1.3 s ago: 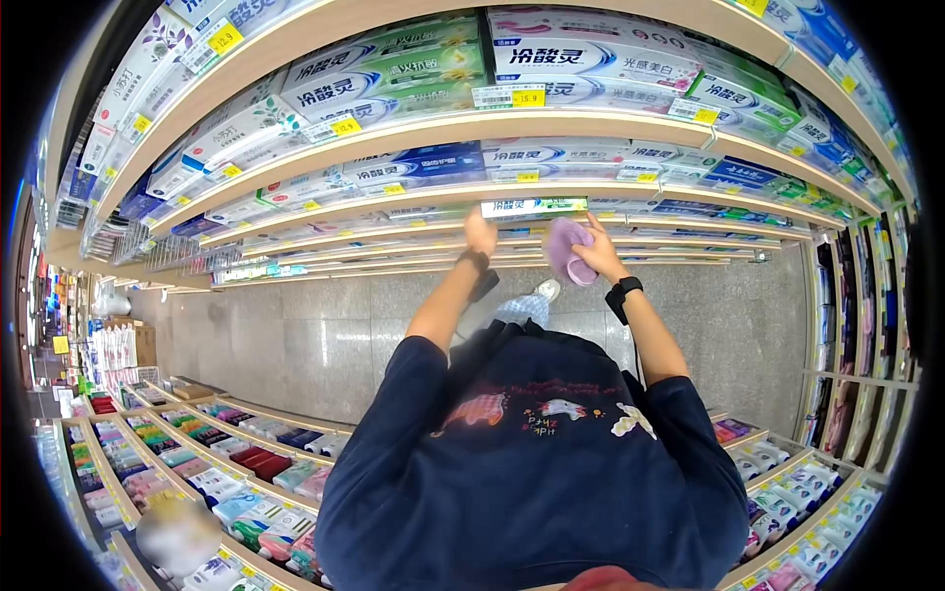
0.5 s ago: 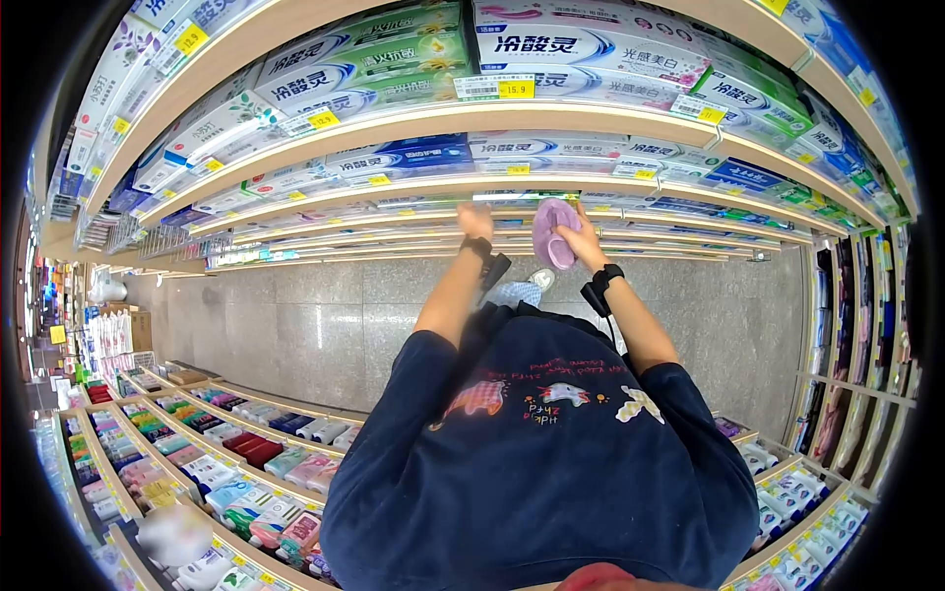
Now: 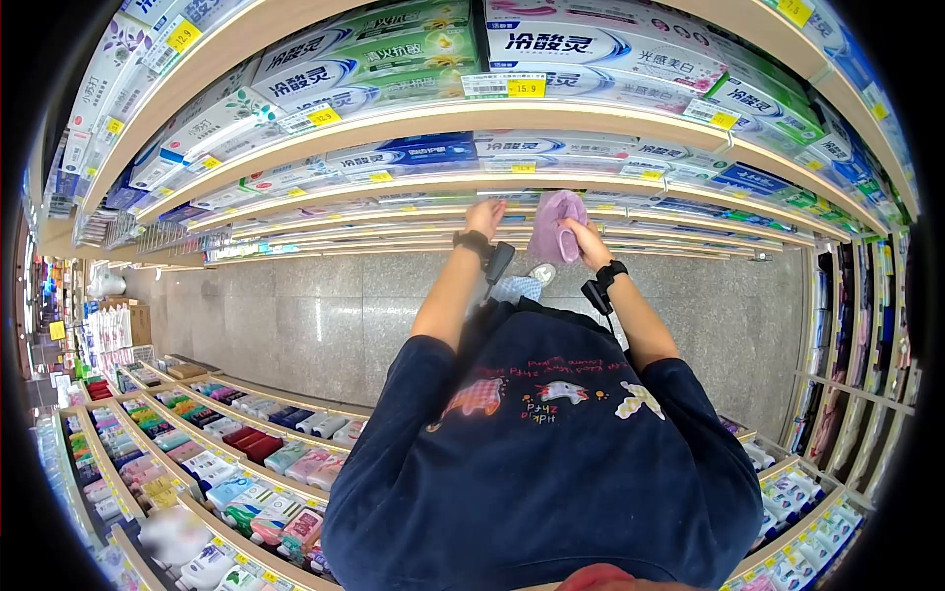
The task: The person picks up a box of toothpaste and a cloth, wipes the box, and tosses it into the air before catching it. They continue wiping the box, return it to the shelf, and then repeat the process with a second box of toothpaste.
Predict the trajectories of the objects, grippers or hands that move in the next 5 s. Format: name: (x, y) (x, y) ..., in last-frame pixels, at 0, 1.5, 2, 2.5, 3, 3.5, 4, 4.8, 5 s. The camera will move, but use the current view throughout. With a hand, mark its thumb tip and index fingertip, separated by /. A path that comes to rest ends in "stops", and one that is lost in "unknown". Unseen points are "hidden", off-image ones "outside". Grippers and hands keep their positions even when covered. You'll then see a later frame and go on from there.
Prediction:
purple cloth: (555, 228) (640, 239) (646, 231) (644, 239) (642, 260) (582, 284) (409, 317) (187, 433) (169, 420)
white and dark green leaf-patterned toothpaste box: hidden hidden (632, 195) (629, 201) (625, 210) (543, 219) (327, 300) (143, 411) (146, 412)
left hand: (495, 197)/(497, 196) (592, 215)/(592, 188) (601, 213)/(596, 185) (603, 228)/(592, 195) (598, 235)/(588, 198) (510, 288)/(490, 236) (323, 372)/(280, 358) (159, 450)/(139, 462) (165, 431)/(150, 439)
right hand: (564, 218)/(558, 213) (644, 234)/(643, 212) (652, 226)/(653, 208) (648, 232)/(652, 216) (648, 251)/(659, 230) (587, 282)/(615, 235) (411, 314)/(395, 284) (185, 428)/(174, 422) (173, 420)/(161, 416)

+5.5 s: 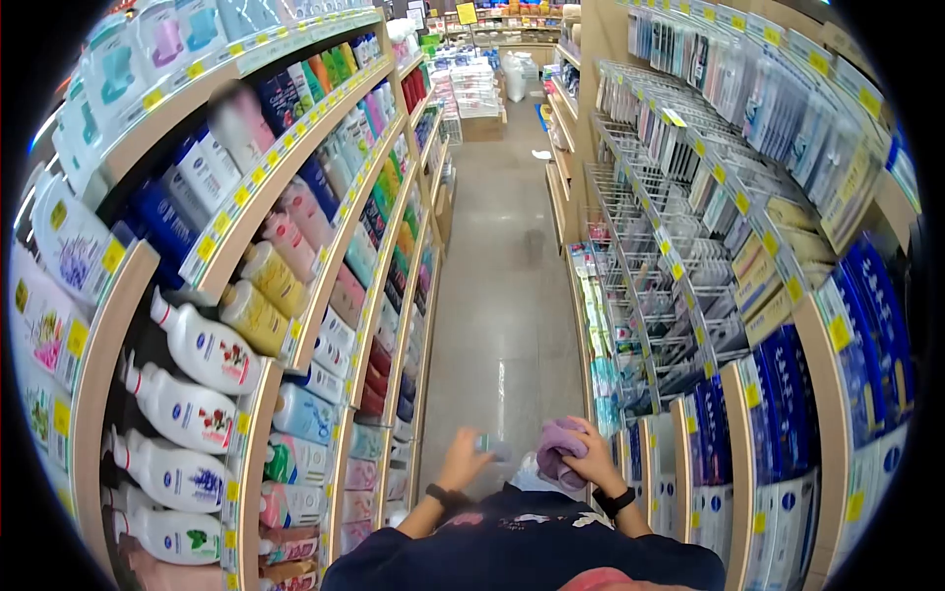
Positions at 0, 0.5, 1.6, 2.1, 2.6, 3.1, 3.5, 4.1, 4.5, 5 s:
purple cloth: (560, 452) (559, 335) (540, 218) (545, 171) (539, 156) (530, 140) (519, 131) (512, 69) (496, 62) (467, 55)
white and dark green leaf-patterned toothpaste box: (492, 448) (503, 80) (500, 193) (503, 122) (490, 35) (507, 80) (492, 121) (501, 59) (486, 50) (458, 61)
left hand: (492, 447)/(481, 431) (442, 174)/(452, 156) (489, 188)/(502, 193) (497, 118)/(504, 122) (471, 37)/(490, 37) (504, 77)/(506, 81) (493, 117)/(493, 121) (501, 63)/(496, 59) (490, 55)/(481, 50) (471, 65)/(455, 60)
right hand: (565, 453)/(564, 430) (563, 335)/(556, 315) (541, 213)/(543, 213) (546, 166)/(546, 167) (540, 152)/(541, 153) (528, 135)/(529, 137) (519, 128)/(520, 130) (510, 68)/(509, 68) (497, 62)/(493, 61) (469, 56)/(463, 54)

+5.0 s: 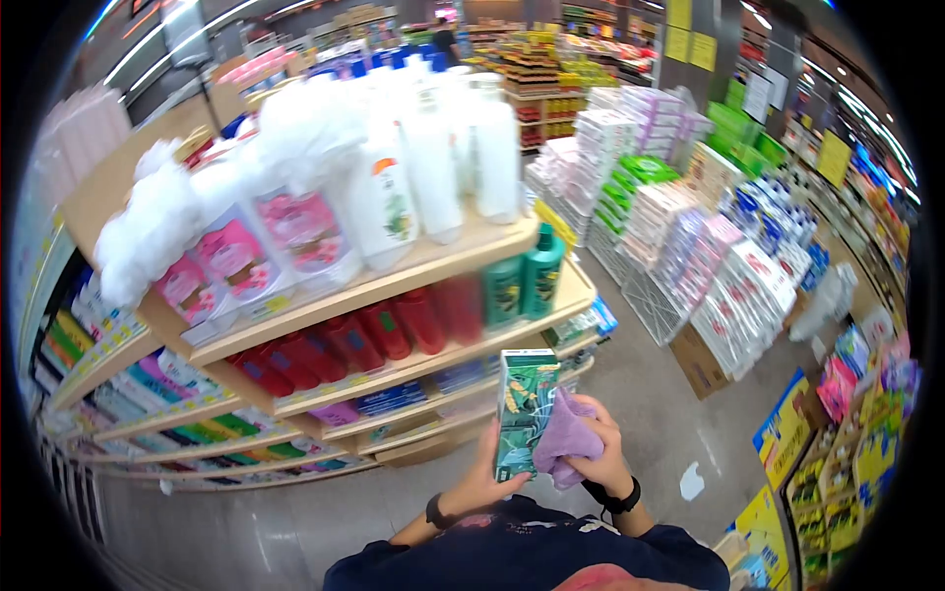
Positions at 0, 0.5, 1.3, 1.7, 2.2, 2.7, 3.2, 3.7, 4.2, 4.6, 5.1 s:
purple cloth: (567, 437) (387, 454) (483, 413) (560, 435) (590, 424) (622, 396) (611, 412) (603, 414) (616, 415) (626, 409) (609, 420)
white and dark green leaf-patterned toothpaste box: (526, 414) (343, 453) (433, 422) (476, 399) (526, 462) (573, 473) (576, 480) (587, 480) (595, 475) (556, 474) (565, 469)
left hand: (528, 474)/(491, 413) (395, 494)/(330, 469) (465, 471)/(408, 444) (526, 443)/(458, 420) (581, 453)/(575, 437) (601, 434)/(594, 418) (606, 440)/(572, 436) (619, 436)/(583, 436) (625, 433)/(591, 434) (602, 458)/(592, 444) (618, 444)/(566, 430)
right hand: (564, 452)/(563, 418) (396, 464)/(369, 438) (490, 426)/(467, 396) (564, 441)/(540, 421) (596, 417)/(571, 401) (640, 385)/(619, 370) (621, 396)/(599, 383) (607, 407)/(585, 387) (622, 415)/(598, 400) (633, 398)/(609, 377) (610, 424)/(593, 414)

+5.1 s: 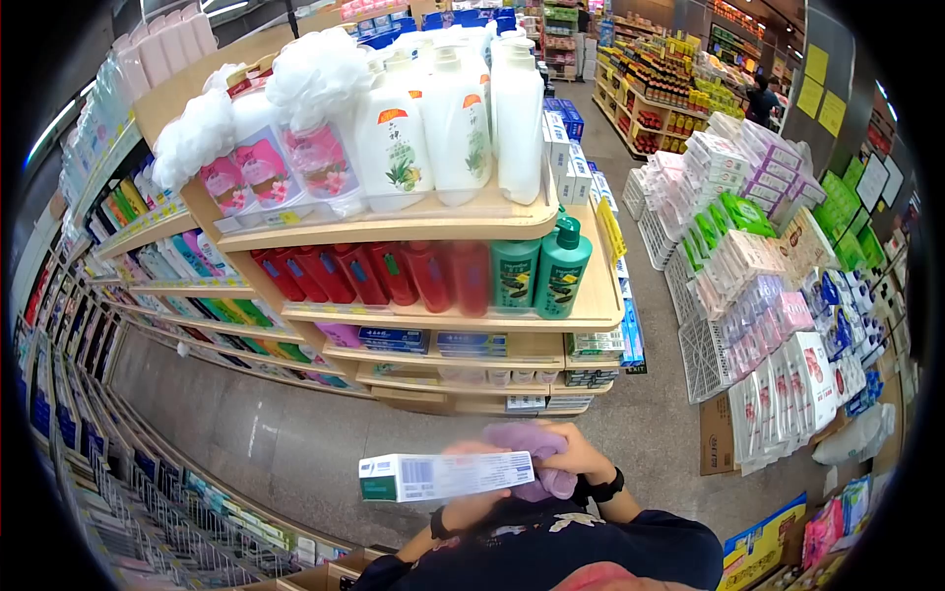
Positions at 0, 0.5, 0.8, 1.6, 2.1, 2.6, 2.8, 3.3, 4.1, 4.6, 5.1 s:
purple cloth: (537, 455) (540, 451) (540, 460) (590, 442) (538, 445) (470, 448) (444, 453) (403, 484) (405, 461) (315, 435) (248, 436)
white and dark green leaf-patterned toothpaste box: (446, 476) (459, 458) (444, 475) (441, 441) (450, 450) (376, 493) (353, 514) (391, 519) (102, 413) (167, 447) (214, 446)
left hand: (515, 485)/(471, 440) (508, 487)/(496, 464) (507, 477)/(465, 438) (502, 459)/(474, 436) (508, 471)/(481, 440) (434, 495)/(402, 472) (404, 508)/(370, 494) (399, 519)/(395, 516) (144, 479)/(154, 450) (148, 446)/(156, 421) (204, 442)/(213, 436)
right hand: (537, 460)/(525, 440) (551, 442)/(534, 413) (543, 453)/(527, 428) (578, 443)/(574, 416) (543, 445)/(534, 423) (470, 445)/(451, 428) (439, 450)/(419, 436) (403, 472)/(386, 461) (400, 451)/(391, 445) (308, 424)/(304, 421) (242, 428)/(242, 433)

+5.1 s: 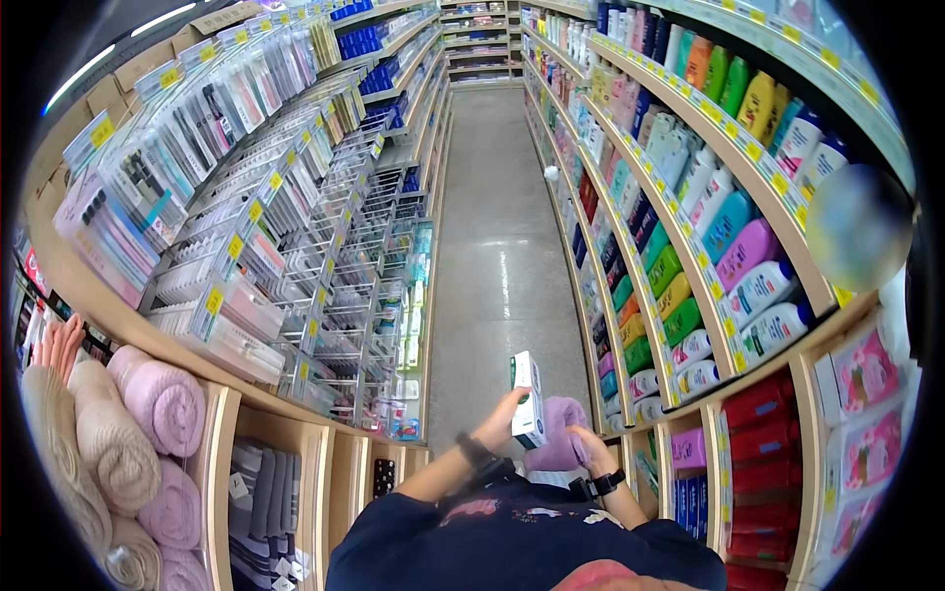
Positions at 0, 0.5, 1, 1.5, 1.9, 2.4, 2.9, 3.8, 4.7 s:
purple cloth: (560, 434) (546, 331) (549, 243) (531, 184) (498, 150) (488, 123) (501, 103) (505, 79) (504, 52)
white and dark green leaf-patterned toothpaste box: (527, 399) (519, 302) (508, 279) (492, 81) (453, 49) (467, 94) (484, 92) (486, 71) (496, 49)
left hand: (526, 383)/(539, 389) (518, 312)/(520, 318) (508, 272)/(513, 279) (493, 89)/(490, 91) (435, 46)/(459, 44) (465, 86)/(472, 90) (483, 88)/(488, 90) (487, 70)/(489, 71) (497, 48)/(494, 49)
right hand: (566, 424)/(559, 421) (548, 323)/(544, 322) (552, 236)/(549, 238) (535, 177)/(533, 180) (504, 144)/(502, 147) (490, 119)/(487, 121) (505, 100)/(503, 102) (508, 76)/(507, 78) (504, 51)/(505, 51)

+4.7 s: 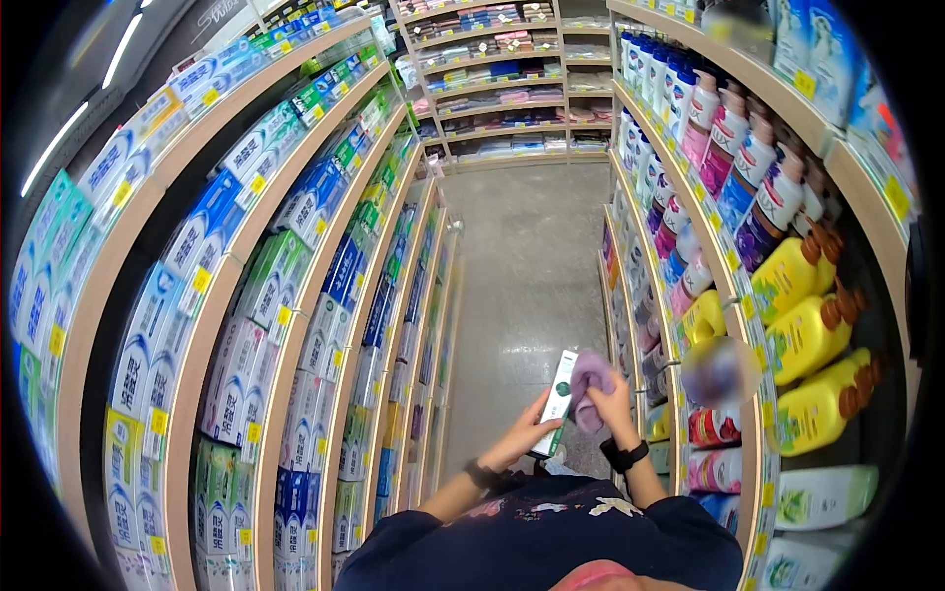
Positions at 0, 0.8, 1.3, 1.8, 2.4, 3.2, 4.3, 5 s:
purple cloth: (589, 390) (591, 229) (561, 154) (539, 112) (547, 111) (515, 81) (476, 74) (464, 83)
white and dark green leaf-patterned toothpaste box: (558, 402) (575, 187) (533, 147) (519, 103) (520, 83) (484, 61) (463, 61) (453, 70)
left hand: (560, 420)/(551, 383) (572, 202)/(568, 176) (532, 159)/(526, 142) (524, 112)/(511, 101) (524, 87)/(514, 81) (486, 67)/(481, 60) (473, 63)/(460, 61) (466, 70)/(449, 73)
right hand: (591, 388)/(595, 371) (594, 225)/(591, 216) (561, 150)/(560, 147) (538, 110)/(533, 109) (550, 107)/(543, 108) (515, 75)/(514, 80) (471, 72)/(466, 76) (462, 82)/(452, 86)

